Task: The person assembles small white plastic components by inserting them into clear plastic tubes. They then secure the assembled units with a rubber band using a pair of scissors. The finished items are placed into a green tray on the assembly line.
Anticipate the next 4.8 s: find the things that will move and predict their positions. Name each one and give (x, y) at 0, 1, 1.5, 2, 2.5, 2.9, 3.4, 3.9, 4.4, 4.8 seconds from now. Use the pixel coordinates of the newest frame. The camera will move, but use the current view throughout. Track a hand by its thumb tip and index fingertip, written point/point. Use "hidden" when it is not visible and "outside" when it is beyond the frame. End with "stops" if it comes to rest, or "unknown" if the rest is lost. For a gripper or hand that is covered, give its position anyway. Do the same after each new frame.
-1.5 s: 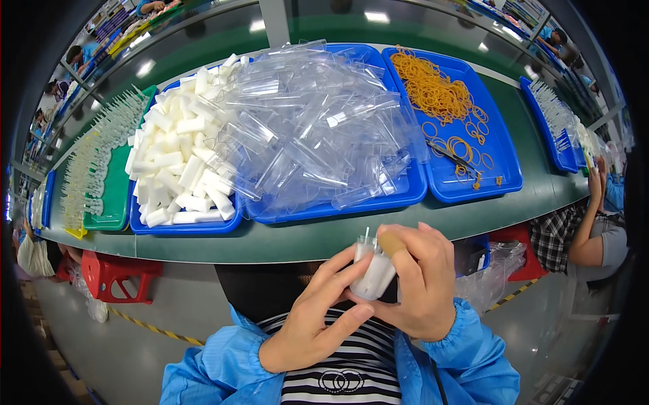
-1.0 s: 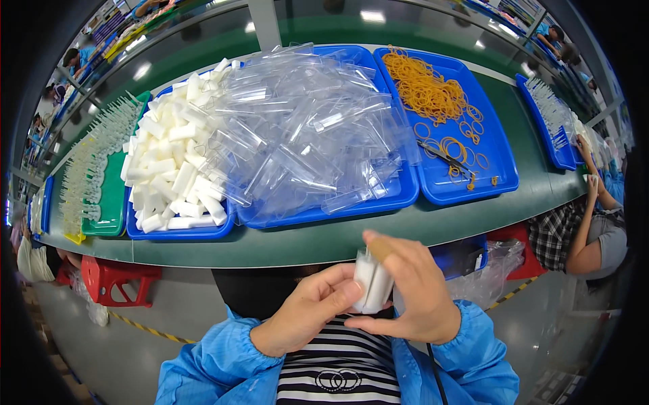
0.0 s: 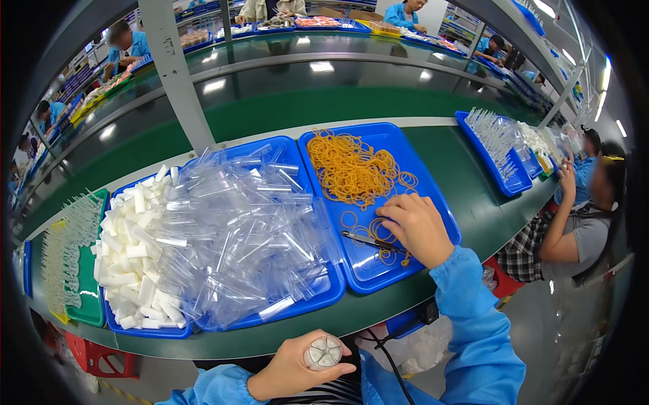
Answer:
bundle of white inserts in clear tubes: (323, 352) (305, 361) (306, 361) (286, 357) (327, 382) (332, 374) (333, 370) (331, 370) (320, 358) (315, 360)
orange rubber band: hidden (404, 214) (353, 348) (334, 356) (349, 341) (320, 370) (332, 366) (330, 367) (318, 365) (314, 366)
small dark metal scissors: (371, 242) (371, 242) (371, 242) (371, 242) (371, 242) (371, 242) (371, 242) (371, 242) (371, 243) (408, 212)
left hand: (350, 369)/(343, 350) (344, 368)/(326, 357) (348, 379)/(334, 370) (322, 373)/(306, 360) (357, 383)/(334, 358) (339, 374)/(306, 311) (330, 398)/(312, 337) (326, 396)/(308, 342) (327, 379)/(326, 343) (331, 382)/(321, 339)
right hand: (387, 224)/(388, 218) (411, 216)/(416, 211) (346, 357)/(355, 316) (381, 376)/(370, 348) (344, 337)/(371, 272) (317, 388)/(312, 362) (337, 393)/(332, 340) (336, 388)/(328, 346) (385, 249)/(383, 237) (392, 221)/(396, 213)

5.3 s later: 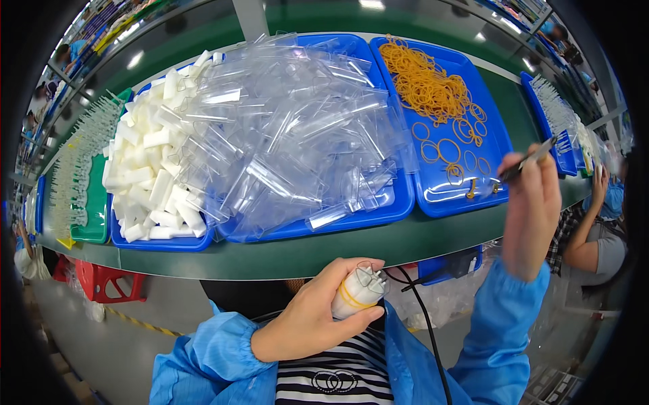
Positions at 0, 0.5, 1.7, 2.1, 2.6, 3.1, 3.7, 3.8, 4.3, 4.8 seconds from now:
bundle of white inserts in clear tubes: (359, 291) (357, 292) (362, 294) (369, 297) (360, 300) (361, 298) (355, 300) (354, 294) (357, 304) (348, 305)
small dark metal scissors: (527, 161) (430, 253) (423, 270) (447, 259) (426, 267) (433, 260) (474, 249) (493, 194) (460, 175) (433, 161)
left hand: (379, 315)/(374, 264) (374, 315)/(366, 266) (367, 314)/(366, 264) (375, 323)/(374, 261) (371, 316)/(367, 274) (376, 324)/(368, 259) (376, 320)/(367, 269) (374, 316)/(368, 261) (367, 322)/(368, 274) (357, 310)/(344, 265)
right hand: (522, 166)/(518, 152) (423, 262)/(438, 237) (407, 281)/(423, 256) (449, 256)/(465, 237) (417, 274)/(437, 254) (431, 261)/(447, 241) (465, 244)/(485, 217) (477, 198)/(491, 175) (445, 148)/(450, 138) (360, 340)/(356, 280)

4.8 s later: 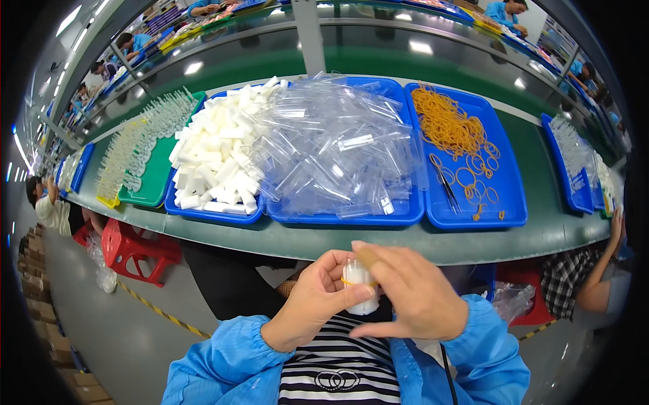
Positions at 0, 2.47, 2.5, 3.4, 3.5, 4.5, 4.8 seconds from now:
bundle of white inserts in clear tubes: (359, 286) (513, 187) (512, 188) hidden hidden (513, 182) (513, 182)
green plastic tray: (157, 154) (157, 154) (157, 154) (151, 168) (151, 164) (96, 150) (70, 176)
left hand: (366, 285)/(362, 256) (283, 284)/(287, 278) (263, 278)/(267, 273) (158, 192)/(162, 208) (156, 191)/(161, 204) (87, 180)/(90, 176) (62, 218)/(66, 209)
right hand: (364, 316)/(368, 250) (515, 176)/(526, 165) (520, 176)/(531, 164) (197, 179)/(190, 176) (172, 188)/(169, 185) (168, 208)/(164, 198) (166, 198)/(166, 196)

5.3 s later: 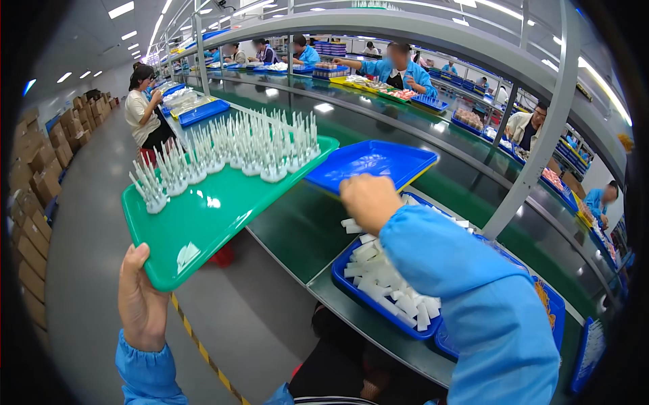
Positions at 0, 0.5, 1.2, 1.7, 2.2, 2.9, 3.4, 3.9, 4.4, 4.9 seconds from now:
bundle of white inserts in clear tubes: (553, 364) (553, 364) (553, 364) (553, 364) (553, 364) (581, 335) (573, 320) stops
green plastic tray: (218, 200) (263, 244) (319, 233) (319, 233) (319, 233) (319, 233) (319, 233) (301, 222) (274, 207) (258, 213)
nested blue and yellow trays: (371, 168) (446, 120) hidden hidden (552, 385) (571, 340) stops
left hand: (142, 243)/(147, 238) (216, 279)/(218, 274) (244, 256)/(249, 257) (222, 251)/(224, 258) (217, 246)/(218, 247) (211, 268)/(213, 267) (247, 261)/(254, 265) (267, 243)/(274, 240) (235, 225)/(247, 217) (214, 232)/(227, 225)
right hand: (353, 201)/(350, 194) (488, 129)/(493, 117) unknown

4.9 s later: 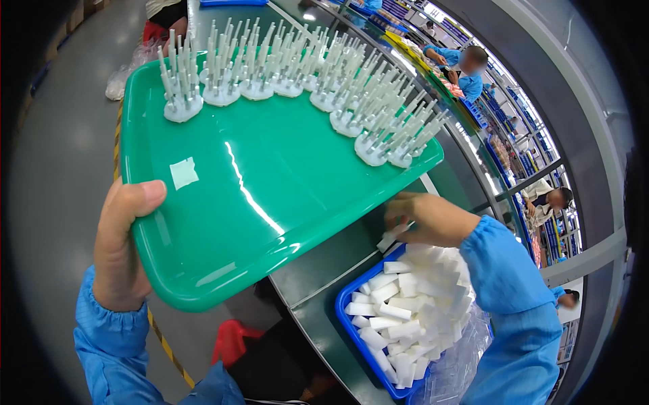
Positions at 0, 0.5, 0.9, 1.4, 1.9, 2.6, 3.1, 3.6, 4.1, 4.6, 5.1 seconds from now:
green plastic tray: (264, 177) (279, 182) (326, 201) (338, 212) (369, 216) stops
small white foam pieces: (389, 239) (386, 220) (513, 275) (499, 321) (494, 303) (497, 298) (497, 302) hidden hidden hidden hidden
left hand: (155, 184)/(188, 162) (171, 197)/(204, 168) (240, 228)/(255, 199) (271, 233)/(266, 238) (292, 254)/(270, 251) (312, 226)/(319, 217) (313, 82)/(311, 76) (402, 125)/(375, 120) (381, 122)/(358, 117) (381, 134)/(360, 130) (366, 192)/(347, 193)
right hand: (403, 235)/(397, 226) (395, 227)/(392, 214) (505, 282)/(511, 269) (487, 322)/(491, 312) (481, 310)/(485, 295) (487, 312)/(495, 292) (475, 303)/(482, 287) (290, 305)/(291, 295) (283, 303)/(287, 299) (285, 299)/(288, 294) (287, 295)/(289, 289)

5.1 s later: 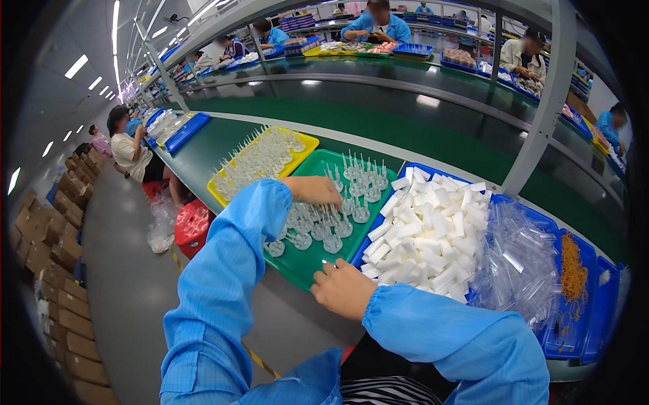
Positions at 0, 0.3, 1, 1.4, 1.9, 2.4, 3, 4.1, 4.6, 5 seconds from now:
clear round base with prongs: (380, 178) (380, 178) (380, 178) (380, 178) (389, 176) (353, 152) (449, 369) (477, 382) (465, 380) (467, 371)
left hand: (340, 203)/(336, 211) (331, 234)/(326, 238) (367, 151)/(363, 170) (353, 189)/(344, 201) (390, 188)/(387, 176) (361, 164)/(361, 154) (442, 371)/(449, 339) unknown
right hand: (327, 293)/(327, 289) (325, 293)/(326, 289) (324, 295)/(326, 294) (328, 294)/(330, 291) (339, 292)/(338, 289) (336, 291)/(329, 285) (456, 391)/(454, 390) (468, 399)/(486, 395) (452, 398)/(472, 399) (461, 390)/(474, 385)

